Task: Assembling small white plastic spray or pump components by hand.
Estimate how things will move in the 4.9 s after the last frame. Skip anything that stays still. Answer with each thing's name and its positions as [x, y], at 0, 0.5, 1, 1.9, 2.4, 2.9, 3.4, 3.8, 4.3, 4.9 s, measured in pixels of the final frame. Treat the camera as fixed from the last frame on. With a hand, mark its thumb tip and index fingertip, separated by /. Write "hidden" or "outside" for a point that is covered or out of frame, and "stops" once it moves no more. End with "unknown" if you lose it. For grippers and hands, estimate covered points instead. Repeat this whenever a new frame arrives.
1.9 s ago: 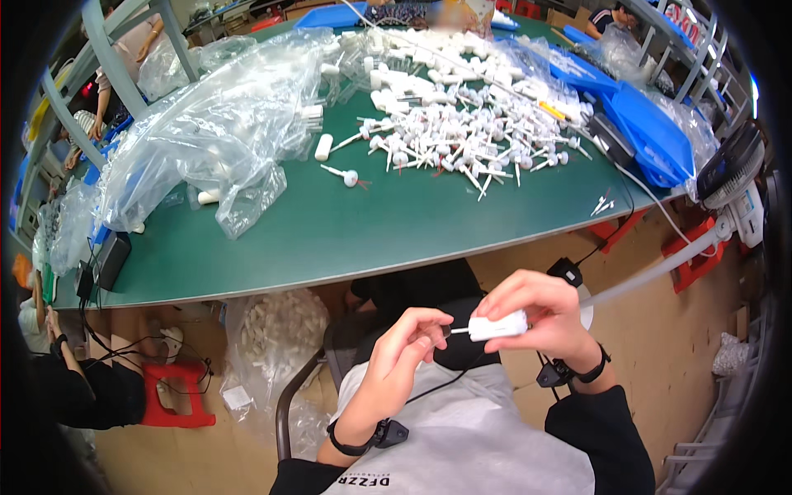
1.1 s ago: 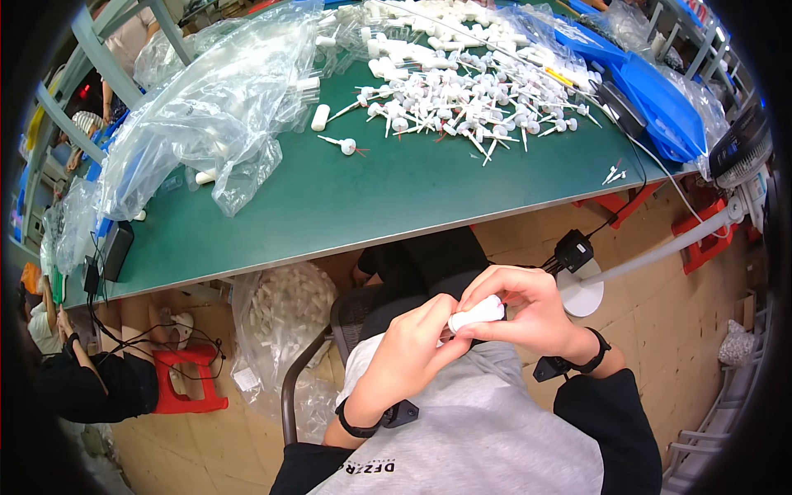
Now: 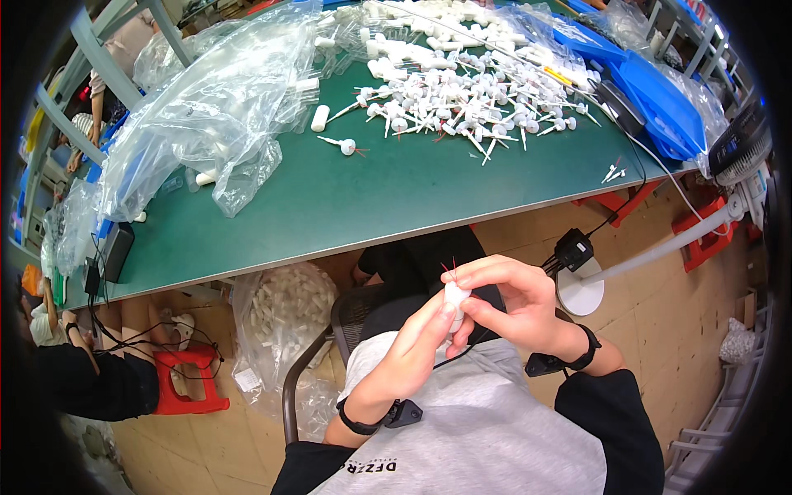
white cylinder assembly with red wires: [454, 304] [430, 312] [440, 310] [442, 307] [442, 308] [443, 307] [440, 298] [435, 299] stops
left hand: [447, 306]/[479, 300] [423, 286]/[454, 287] [434, 284]/[472, 279] [419, 275]/[466, 285] [462, 301]/[458, 307] [458, 301]/[456, 307] [422, 269]/[458, 273] [415, 267]/[455, 272] [416, 271]/[443, 275] [414, 270]/[451, 267]
right hand: [468, 304]/[461, 283] [455, 311]/[441, 294] [448, 289]/[412, 291] [449, 274]/[444, 313] [437, 306]/[403, 307] [434, 308]/[406, 304] [467, 249]/[459, 298] [456, 265]/[456, 318] [449, 269]/[439, 306] [461, 263]/[430, 301]

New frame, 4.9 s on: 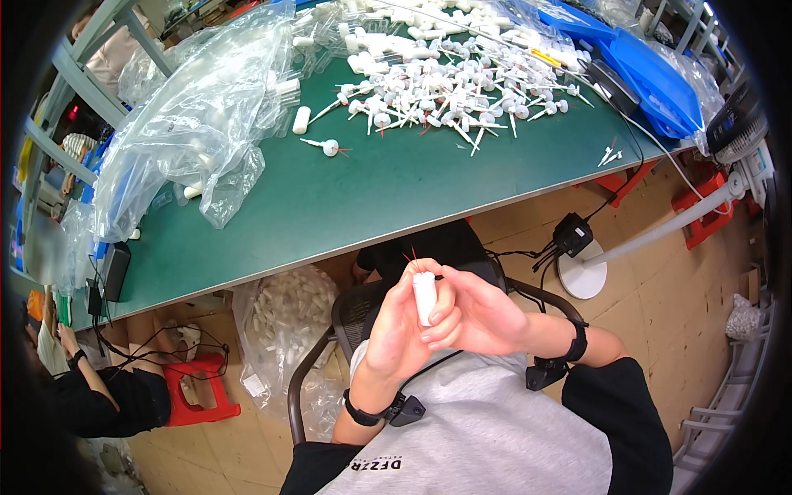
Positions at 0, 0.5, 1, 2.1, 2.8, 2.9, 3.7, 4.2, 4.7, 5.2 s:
white cylinder assembly with red wires: [424, 298] [433, 301] [277, 304] hidden hidden hidden hidden hidden hidden hidden
white cylindrical sleeve: [301, 120] [301, 120] [301, 120] [301, 120] [301, 120] [301, 120] [301, 120] [301, 120] [286, 137] [357, 262]
white stem insert with red wires: hidden hidden hidden hidden hidden hidden hidden hidden [304, 129] [413, 252]
white cylindrical sleeve: hidden hidden hidden hidden hidden [354, 38] [308, 78] stops
left hand: [404, 270]/[441, 266] [420, 275]/[445, 274] [260, 306]/[267, 297] [299, 270]/[245, 262] [295, 274]/[251, 270] [296, 274]/[254, 270] [302, 272]/[258, 264] [302, 273]/[256, 267] [303, 286]/[306, 271] [341, 268]/[365, 239]
right hand: [453, 260]/[423, 301] [449, 274]/[422, 305] [441, 270]/[411, 287] [467, 121]/[467, 98] [389, 35]/[398, 44] [366, 39]/[377, 47] [331, 93]/[341, 108] [303, 110]/[315, 121] [285, 121]/[294, 139] [413, 237]/[380, 257]

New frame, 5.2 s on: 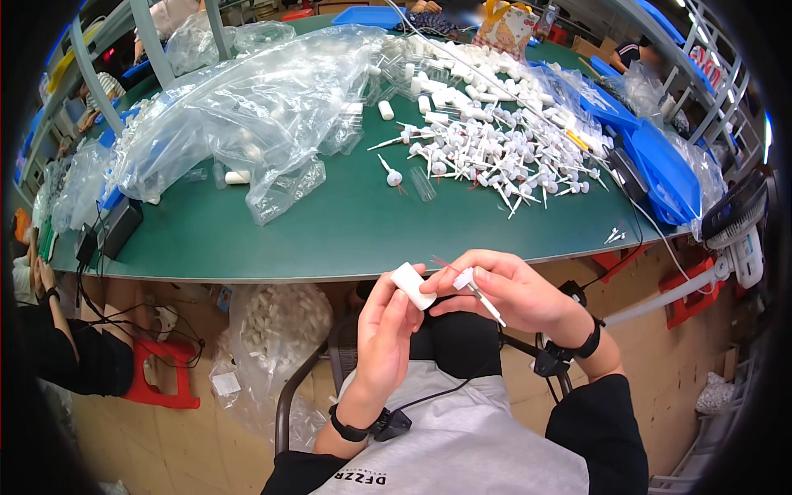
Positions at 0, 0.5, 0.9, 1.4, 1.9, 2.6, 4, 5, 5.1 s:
white cylindrical sleeve: [413, 286] [447, 306] [447, 299] [459, 308] [472, 317] [471, 319] [480, 315] [481, 307] [483, 308]
white stem insert with red wires: [471, 286] [466, 326] [483, 317] [473, 308] [473, 303] [473, 303] [480, 296] stops
left hand: [396, 288]/[416, 268] [448, 315]/[443, 283] [440, 301]/[443, 284] [456, 303]/[458, 292] [466, 306]/[470, 302] [470, 309]/[473, 303] [473, 309]/[463, 299] [479, 313]/[465, 307] [481, 314]/[467, 308]
right hand: [474, 274]/[440, 286] [467, 330]/[458, 308] [481, 320]/[473, 307] [471, 311]/[465, 301] [474, 306]/[469, 298] [473, 305]/[469, 296] [478, 298]/[475, 292] [487, 289]/[481, 293] [490, 288]/[483, 296]

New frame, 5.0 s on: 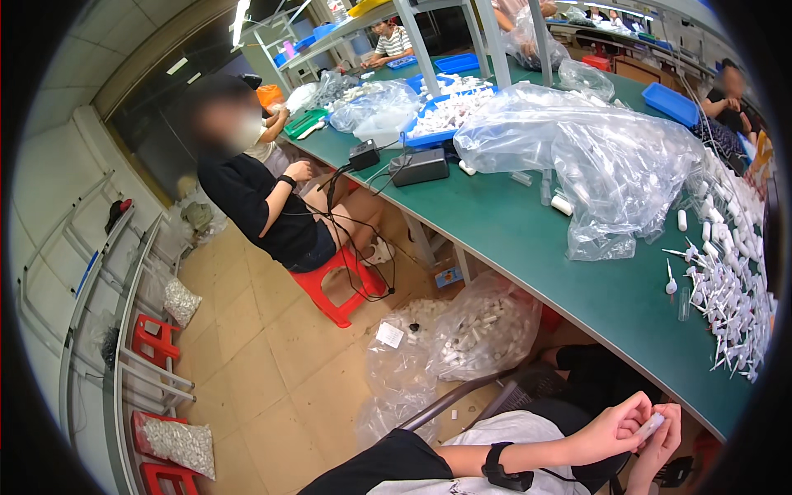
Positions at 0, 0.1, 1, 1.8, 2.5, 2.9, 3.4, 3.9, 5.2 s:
white cylindrical sleeve: [648, 427] [649, 428] [642, 432] [633, 411] [637, 409] [646, 412] [651, 428] [645, 440] [662, 436]
white stem insert with red wires: [657, 420] [658, 421] [654, 427] [638, 406] [644, 404] [655, 404] [661, 421] [655, 436] [668, 437]
left hand: [648, 429]/[644, 418] [649, 430]/[645, 420] [636, 439]/[648, 421] [622, 427]/[629, 405] [628, 424]/[633, 403] [638, 428]/[643, 408] [641, 438]/[649, 419] [638, 448]/[648, 431] [646, 438]/[654, 430]
right hand: [662, 416]/[655, 416] [664, 417]/[655, 420] [663, 422]/[654, 425] [645, 413]/[655, 388] [734, 357]/[750, 326] [677, 425]/[681, 397] [670, 421]/[668, 413] [664, 431]/[662, 431] [647, 442]/[664, 422]

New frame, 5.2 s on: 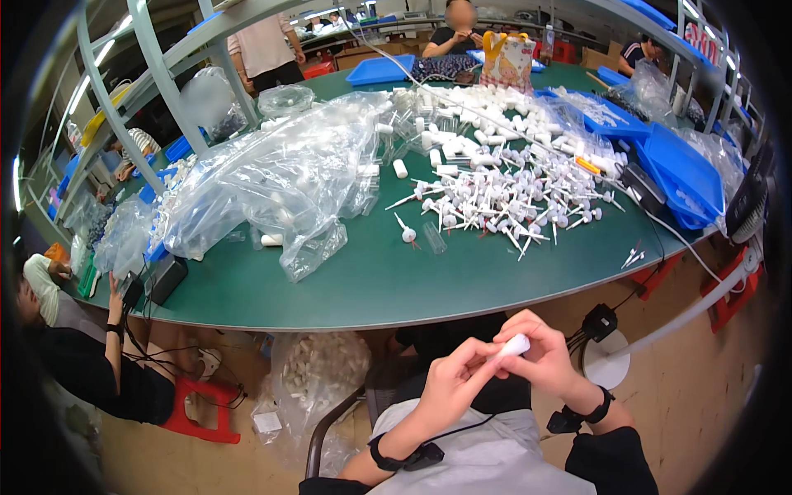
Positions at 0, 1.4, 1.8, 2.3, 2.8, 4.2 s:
white cylindrical sleeve: [512, 348] [538, 337] [511, 347] [498, 357] [496, 365] [483, 353]
white stem insert with red wires: [521, 343] [555, 334] [525, 342] [508, 352] [508, 359] [487, 338]
left hand: [495, 361]/[499, 348] [489, 354]/[494, 332] [500, 367]/[495, 351] [490, 375]/[477, 364] [496, 385]/[490, 371] [472, 344]/[497, 342]
right hand: [500, 363]/[499, 339] [527, 350]/[531, 329] [505, 359]/[505, 342] [490, 368]/[489, 352] [489, 381]/[488, 363] [496, 351]/[488, 328]

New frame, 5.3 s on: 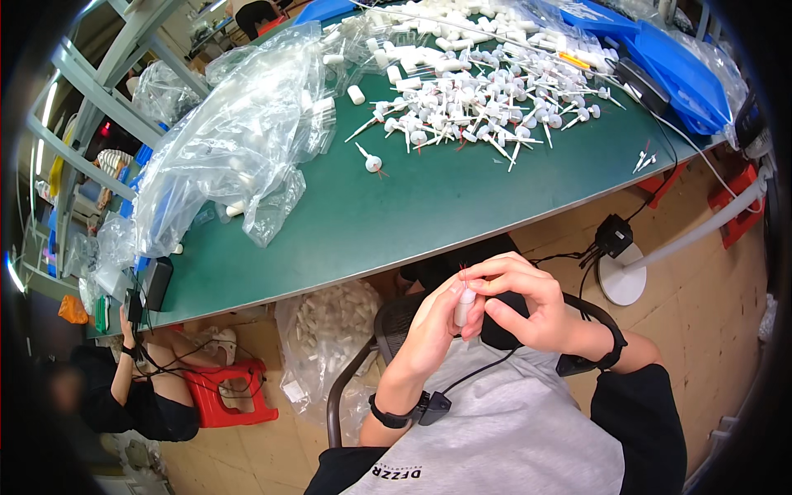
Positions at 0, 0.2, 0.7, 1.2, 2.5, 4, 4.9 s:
white cylindrical sleeve: [464, 307] [462, 306] [445, 289] [442, 294] [484, 319] [464, 332] [449, 302]
white stem insert with red wires: [468, 293] [465, 293] [445, 284] [442, 290] [486, 310] [467, 327] [448, 293]
left hand: [457, 283]/[485, 281] [455, 280]/[483, 278] [457, 279]/[464, 278] [451, 282]/[456, 291] [510, 336]/[501, 321] [495, 330]/[495, 305] [427, 302]/[431, 251]
right hand: [488, 304]/[477, 293] [489, 300]/[476, 286] [499, 271]/[494, 246] [496, 275]/[489, 257] [481, 315]/[454, 300] [471, 328]/[441, 320] [456, 319]/[444, 285]

